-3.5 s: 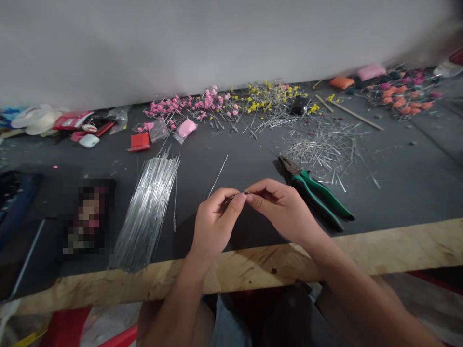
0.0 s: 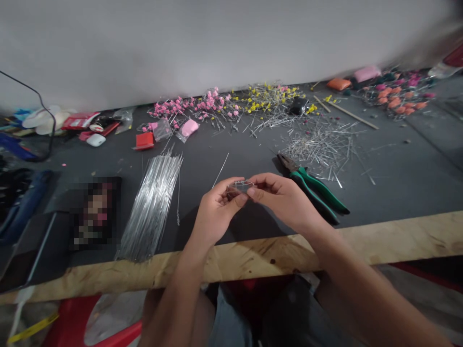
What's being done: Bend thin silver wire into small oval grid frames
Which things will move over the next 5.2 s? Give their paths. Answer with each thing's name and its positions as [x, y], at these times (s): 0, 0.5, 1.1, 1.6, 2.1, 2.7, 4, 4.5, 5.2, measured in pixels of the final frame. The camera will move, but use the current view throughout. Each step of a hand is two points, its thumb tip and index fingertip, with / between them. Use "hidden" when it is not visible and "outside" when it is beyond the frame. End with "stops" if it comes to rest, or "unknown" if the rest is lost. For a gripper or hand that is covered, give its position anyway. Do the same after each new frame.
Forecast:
small oval silver wire grid frame: [241, 187] [245, 197] [242, 208] [242, 208] [243, 205] [249, 203] [243, 183] [238, 185] [240, 189]
thin silver wire with a twisted end: [179, 195] [178, 195] [178, 196] [222, 187] [283, 204] [277, 222] [250, 224] [254, 196] [271, 201]
left hand: [249, 195]/[244, 180] [209, 182]/[210, 176] [176, 223]/[180, 213] [208, 217]/[211, 209] [249, 211]/[242, 195] [250, 210]/[252, 202] [241, 192]/[239, 175] [234, 189]/[232, 173] [235, 192]/[233, 175]
right hand: [249, 191]/[246, 186] [252, 196]/[250, 189] [264, 201]/[259, 198] [262, 194]/[258, 188] [292, 168]/[281, 174] [257, 205]/[262, 216] [248, 196]/[247, 198] [279, 173]/[277, 165] [282, 167]/[280, 156]

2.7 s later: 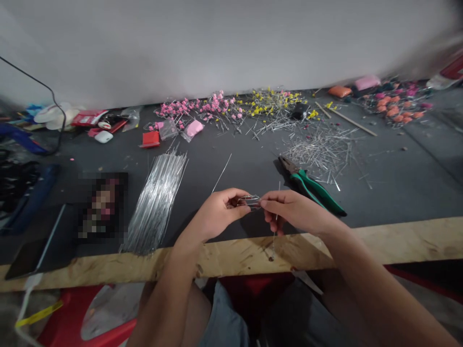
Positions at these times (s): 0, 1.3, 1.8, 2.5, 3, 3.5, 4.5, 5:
small oval silver wire grid frame: [250, 201] [245, 182] [241, 184] [243, 187] stops
thin silver wire with a twisted end: [277, 220] [251, 220] [255, 194] [272, 200] [257, 198] [279, 199] [274, 204] [275, 209]
left hand: [251, 209]/[254, 201] [244, 190]/[242, 175] [237, 187]/[235, 173] [238, 190]/[237, 174] [240, 189]/[240, 175] stops
right hand: [258, 204]/[263, 214] [250, 194]/[248, 196] [280, 174]/[278, 166] [282, 169]/[281, 158] [275, 173]/[268, 167] [269, 179]/[265, 177] [272, 186]/[273, 184] [273, 185]/[276, 183]

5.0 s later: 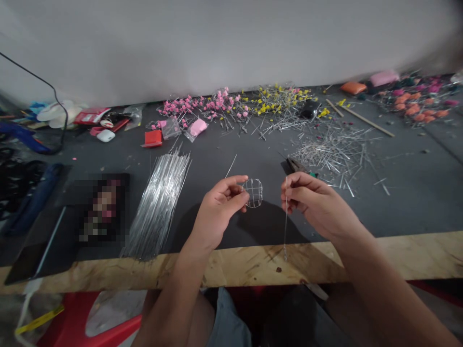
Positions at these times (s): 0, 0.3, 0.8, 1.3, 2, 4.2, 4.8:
thin silver wire with a twisted end: [286, 219] [288, 221] [284, 219] [286, 222] [298, 226] [283, 218] [282, 220]
white earbud charging case: [106, 136] [106, 136] [106, 136] [106, 136] [106, 136] [107, 125] [156, 116]
left hand: [249, 194]/[248, 179] [249, 194]/[248, 179] [249, 194]/[249, 179] [249, 195]/[249, 180] [245, 198]/[240, 181] [126, 135]/[111, 133] unknown
right hand: [283, 191]/[286, 189] [285, 190]/[288, 187] [283, 191]/[286, 188] [284, 192]/[292, 188] [282, 189]/[289, 187] [270, 192]/[265, 192] [268, 193]/[262, 193]

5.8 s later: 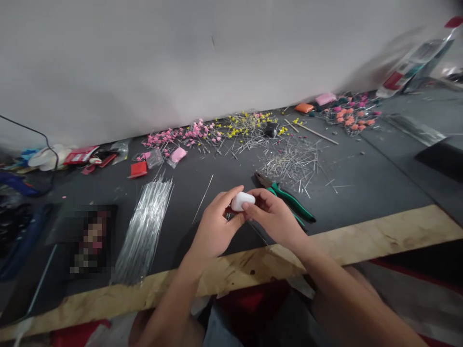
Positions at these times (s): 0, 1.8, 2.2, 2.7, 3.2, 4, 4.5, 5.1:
thin silver wire with a twisted end: [255, 231] [255, 231] [255, 231] hidden hidden [253, 233] [248, 224] [241, 220]
white earbud charging case: [242, 201] [188, 215] [199, 215] [213, 215] [214, 216] [150, 187] [121, 150] [128, 152]
white wireless earbud: hidden hidden [261, 210] [231, 211] hidden hidden hidden hidden
left hand: [246, 213]/[244, 190] [173, 207]/[193, 202] [197, 208]/[209, 203] [218, 212]/[226, 205] [221, 214]/[225, 206] [164, 182]/[161, 177] [134, 148]/[131, 146] [147, 139]/[136, 143]

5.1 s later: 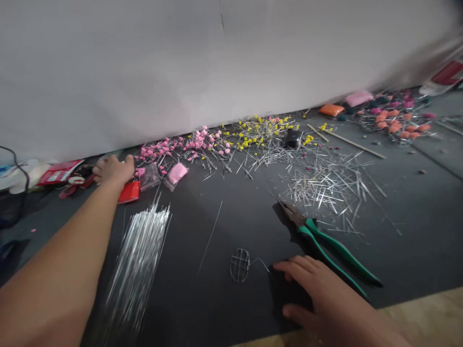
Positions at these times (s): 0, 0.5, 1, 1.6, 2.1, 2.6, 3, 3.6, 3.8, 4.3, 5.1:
small oval silver wire grid frame: [239, 265] [239, 265] [241, 264] [241, 278] [240, 278] [242, 277] [243, 276] [252, 291] [250, 294] outside outside
thin silver wire with a twisted end: [266, 268] hidden hidden [298, 300] [306, 335] [280, 318] [296, 291] [241, 264] [235, 263] outside outside
left hand: [140, 152]/[128, 156] [233, 223]/[230, 209] [246, 269]/[246, 243] [250, 273]/[249, 258] [246, 272]/[246, 259] [239, 267]/[240, 256] [239, 267]/[237, 250] [244, 283]/[251, 266] [242, 282]/[249, 269] [294, 338]/outside [261, 327]/[281, 332]
right hand: [294, 307]/[272, 272] [267, 264]/[257, 250] [264, 264]/[261, 259] [281, 275]/[268, 261] [297, 324]/[277, 309] outside [332, 332]/[339, 344] [272, 302]/[281, 301] [264, 298]/[275, 297] [265, 313]/[255, 303] [360, 326]/[350, 319]

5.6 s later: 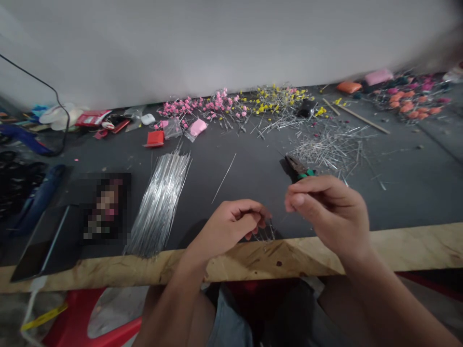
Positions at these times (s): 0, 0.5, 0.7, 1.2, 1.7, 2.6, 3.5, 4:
small oval silver wire grid frame: [263, 228] [252, 223] [251, 225] [250, 213] [248, 212] [251, 218] [245, 209] [247, 210]
thin silver wire with a twisted end: [284, 216] [237, 234] [238, 239] [246, 228] [244, 237] [254, 211] [255, 217] [259, 211]
left hand: [259, 217]/[271, 220] [246, 208]/[257, 209] [247, 209]/[257, 210] [249, 210]/[257, 195] [250, 213]/[254, 195] [252, 218]/[249, 207] [239, 208]/[240, 197] [237, 206]/[247, 199]
right hand: [288, 200]/[290, 192] [265, 231]/[259, 230] [267, 227]/[259, 230] [263, 220]/[263, 226] [265, 206]/[262, 205] [258, 214]/[256, 212] [260, 214]/[261, 219] [262, 208]/[262, 215]

